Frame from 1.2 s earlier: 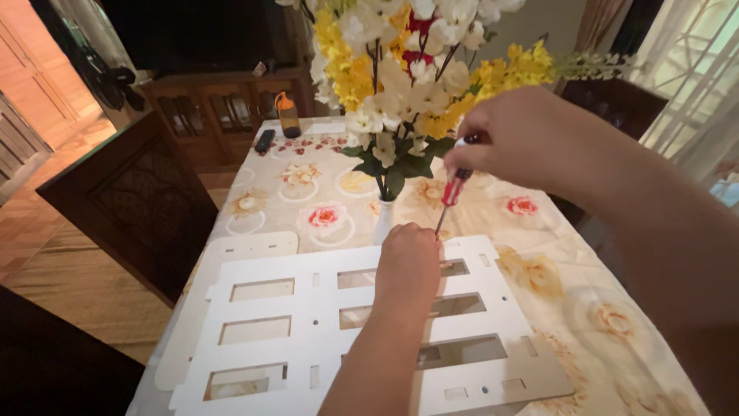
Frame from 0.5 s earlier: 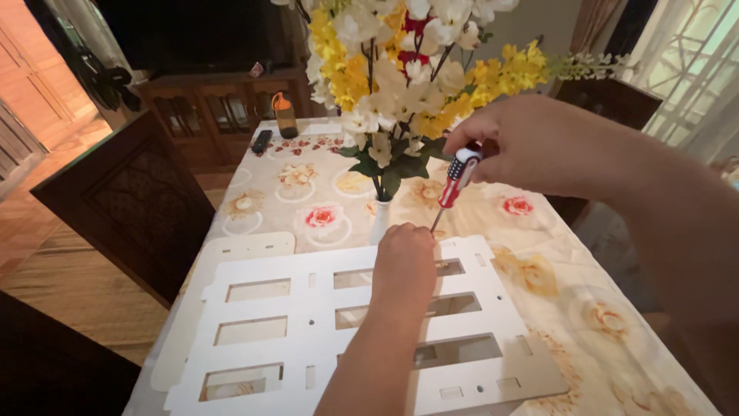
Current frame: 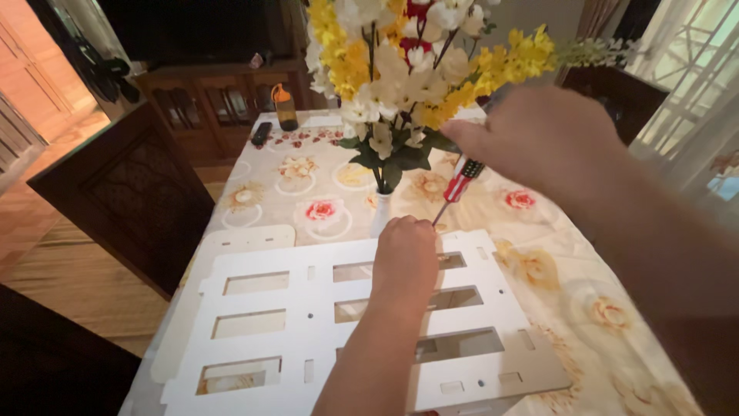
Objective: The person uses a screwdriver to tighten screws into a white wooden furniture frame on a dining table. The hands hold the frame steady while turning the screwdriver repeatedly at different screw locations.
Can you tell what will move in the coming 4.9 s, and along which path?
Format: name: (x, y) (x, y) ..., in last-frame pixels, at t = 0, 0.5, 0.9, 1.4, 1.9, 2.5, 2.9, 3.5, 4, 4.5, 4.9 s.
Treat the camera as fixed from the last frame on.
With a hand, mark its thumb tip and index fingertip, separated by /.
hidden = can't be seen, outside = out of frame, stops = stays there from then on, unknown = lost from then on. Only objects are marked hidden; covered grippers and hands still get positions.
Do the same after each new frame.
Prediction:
red, white and blue screwdriver: (457, 186) (455, 186) (436, 179) (445, 181) (441, 183) (444, 187) (449, 187) (462, 198) (444, 188) stops
right hand: (447, 136)/(506, 149) (474, 171)/(457, 130) (440, 153)/(445, 135) (456, 149)/(466, 117) (429, 166)/(462, 145) (462, 174)/(470, 128) (424, 177)/(463, 158) (474, 192)/(458, 143) (452, 173)/(452, 159) (437, 148)/(469, 148) (445, 166)/(448, 155)

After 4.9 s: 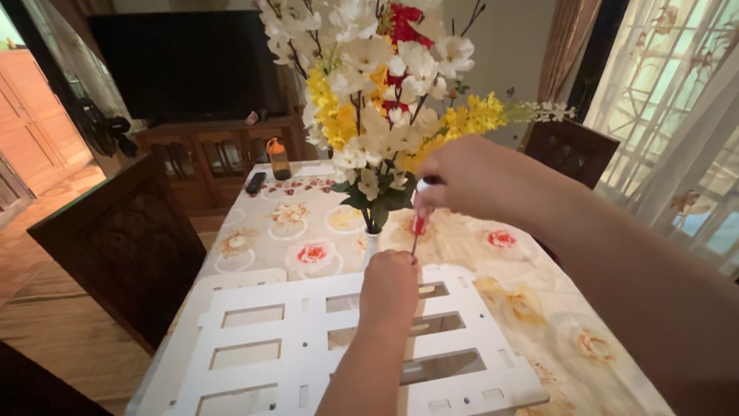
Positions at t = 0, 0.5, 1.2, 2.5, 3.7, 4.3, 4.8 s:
right hand: (423, 203)/(425, 193) (405, 170)/(445, 176) (404, 177)/(453, 191) (408, 182)/(435, 174) (434, 206)/(420, 182) (420, 173)/(477, 197) (431, 195)/(455, 182)

